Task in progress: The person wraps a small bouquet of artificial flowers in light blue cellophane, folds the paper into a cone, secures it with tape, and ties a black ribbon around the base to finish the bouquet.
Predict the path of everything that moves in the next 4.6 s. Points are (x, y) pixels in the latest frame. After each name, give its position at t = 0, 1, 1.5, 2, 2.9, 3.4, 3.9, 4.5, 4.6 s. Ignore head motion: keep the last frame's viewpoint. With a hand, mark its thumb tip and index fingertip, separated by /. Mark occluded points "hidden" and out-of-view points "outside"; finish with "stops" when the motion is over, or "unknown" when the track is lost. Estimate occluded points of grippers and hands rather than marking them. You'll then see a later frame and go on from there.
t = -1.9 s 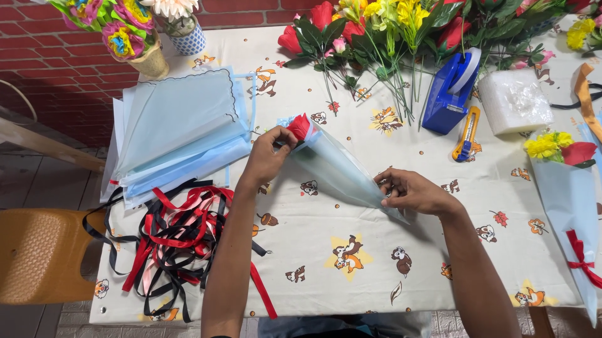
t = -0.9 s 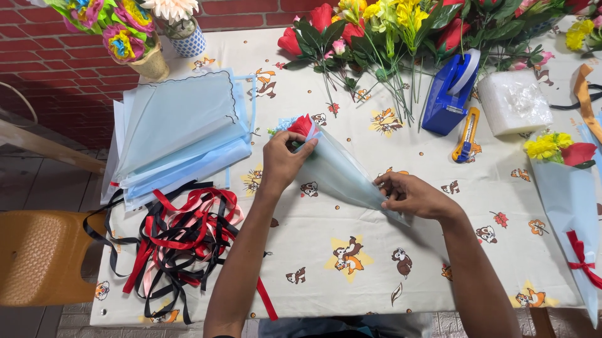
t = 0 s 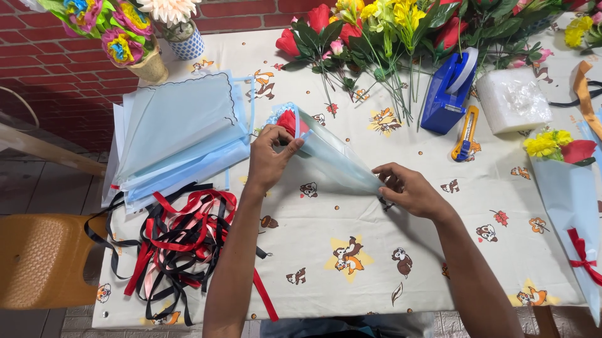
red and blue flower bouquet in light blue wrap: (325, 153) (309, 152) (307, 151) (306, 151) (305, 151) (300, 153) (300, 152) (311, 153) (309, 154)
left hand: (302, 135)/(295, 142) (286, 150)/(282, 145) (284, 148)/(280, 152) (283, 149)/(282, 148) (293, 155)/(287, 146) (288, 148)/(286, 156) (279, 142)/(278, 154) (294, 147)/(293, 152) (293, 148)/(291, 154)
right hand: (382, 192)/(375, 173) (373, 178)/(369, 165) (374, 177)/(368, 164) (373, 177)/(369, 164) (372, 177)/(366, 165) (373, 181)/(371, 171) (374, 184)/(375, 180) (393, 186)/(389, 182) (391, 186)/(388, 181)

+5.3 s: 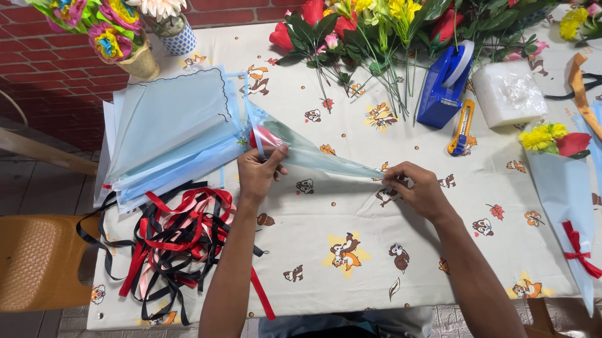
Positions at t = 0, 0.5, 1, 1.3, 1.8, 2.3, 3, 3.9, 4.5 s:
left hand: (287, 145)/(287, 151) (285, 148)/(286, 147) (283, 145)/(282, 143) (279, 142)/(278, 141) (279, 142)/(277, 141) (276, 143)/(275, 142) (282, 146)/(277, 146) (291, 153)/(289, 154) (294, 158)/(289, 150)
right hand: (386, 181)/(385, 176) (387, 184)/(387, 180) (385, 188)/(386, 185) (385, 188)/(388, 184) (389, 187)/(394, 185) (392, 187)/(392, 184) (396, 187)/(393, 179) (401, 181)/(402, 176) (403, 178)/(403, 173)

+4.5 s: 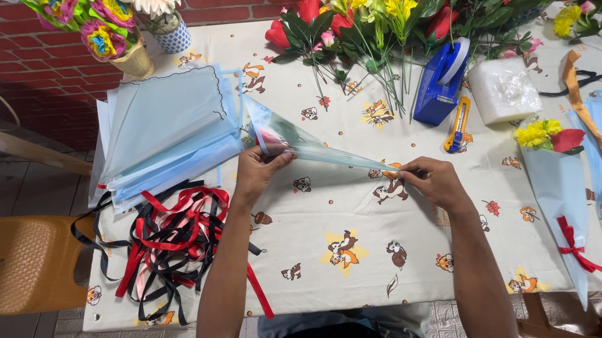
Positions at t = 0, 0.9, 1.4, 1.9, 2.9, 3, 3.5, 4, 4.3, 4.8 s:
left hand: (292, 156)/(287, 147) (288, 152)/(287, 148) (286, 148)/(284, 146) (292, 152)/(290, 149) (293, 153)/(293, 150) (294, 153)/(293, 149) (304, 157)/(304, 153) (312, 156)/(311, 149) (310, 156)/(311, 151) (308, 158)/(309, 151)
right hand: (401, 174)/(400, 170) (405, 172)/(406, 170) (420, 159)/(421, 159) (458, 91)/(458, 93) (443, 109)/(441, 111) (445, 116)/(445, 117) (316, 150)/(316, 146) (313, 158)/(308, 156) (313, 156)/(308, 155) (308, 156)/(305, 155)

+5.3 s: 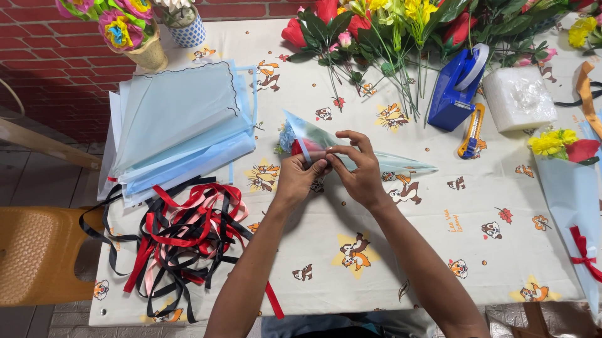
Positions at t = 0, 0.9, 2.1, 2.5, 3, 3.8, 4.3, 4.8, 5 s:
red and blue flower bouquet in light blue wrap: (326, 146) (339, 148) (349, 143) (356, 128) (344, 127) (318, 119) (315, 119) (305, 116) (305, 115)
left hand: (328, 158)/(328, 151) (345, 168)/(343, 156) (291, 143)/(285, 137) (382, 140)/(355, 113) (358, 115)/(317, 72) (319, 104)/(278, 63) (315, 99)/(269, 64) (303, 94)/(257, 65) (304, 94)/(256, 65)
right hand: (329, 156)/(328, 150) (344, 148)/(360, 131) (379, 179)/(378, 160) (374, 182)/(368, 166) (361, 196)/(355, 196) (372, 212)/(364, 210) (375, 205)/(371, 195) (374, 200)/(374, 200) (374, 196)/(373, 199)

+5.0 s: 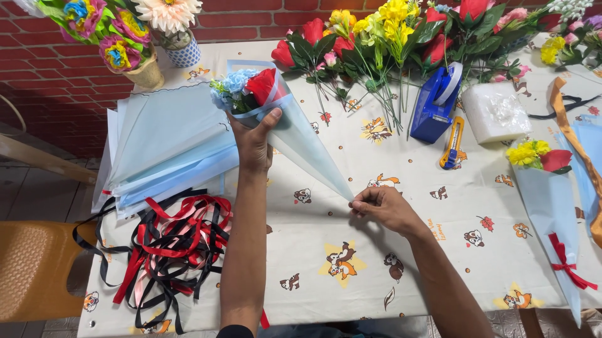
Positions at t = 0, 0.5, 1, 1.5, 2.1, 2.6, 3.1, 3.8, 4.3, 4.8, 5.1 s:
red and blue flower bouquet in light blue wrap: (287, 130) (293, 131) (309, 139) (326, 139) (317, 135) (311, 129) stops
black ribbon: hidden hidden hidden hidden hidden hidden hidden (252, 257) (299, 192) (321, 202) (342, 176)
left hand: (281, 110)/(237, 85) (284, 114)/(244, 87) (299, 115)/(263, 89) (320, 104)/(273, 98) (289, 119)/(263, 99) (319, 181)/(310, 170) (303, 183)/(305, 179) (248, 255)/(246, 251) (336, 204)/(335, 198) (326, 204)/(325, 203) (299, 187)/(300, 185)
right hand: (353, 206)/(353, 208) (356, 211)/(353, 200) (364, 217)/(362, 217) (368, 214)/(365, 211) (346, 211)/(352, 203) (336, 209)/(341, 201) (335, 203)/(337, 204) (341, 195)/(343, 203) (337, 205)/(337, 185) (365, 184)/(363, 184) (419, 160)/(417, 162)

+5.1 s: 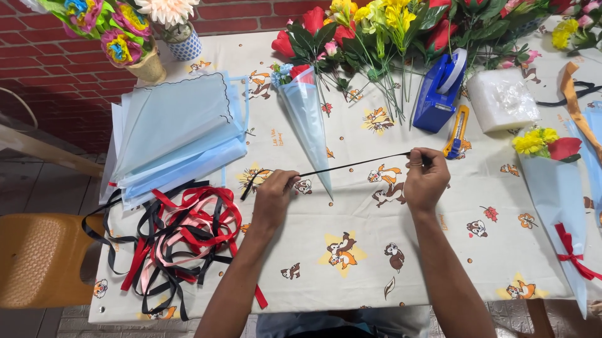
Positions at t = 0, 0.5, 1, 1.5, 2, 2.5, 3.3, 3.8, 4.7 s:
red and blue flower bouquet in light blue wrap: (306, 118) (306, 118) (306, 118) (306, 118) (302, 118) (299, 118) (323, 137) (314, 135) (306, 135)
black ribbon: (340, 166) (347, 172) (346, 176) (357, 184) (354, 183) (345, 187) (364, 173) (355, 176) (336, 177)
left hand: (297, 178)/(298, 176) (315, 187)/(315, 186) (323, 194)/(320, 193) (327, 182)/(310, 185) (325, 183)/(311, 179) (314, 177)/(305, 173) (326, 179)/(334, 192) (322, 180)/(315, 177) (279, 166)/(284, 169)
right hand: (418, 149)/(417, 151) (354, 175)/(360, 156) (343, 187)/(343, 187) (372, 165)/(369, 160) (367, 166)/(361, 163) (347, 186)/(339, 183) (333, 183)/(330, 177) (339, 187)/(334, 174) (369, 178)/(372, 178)

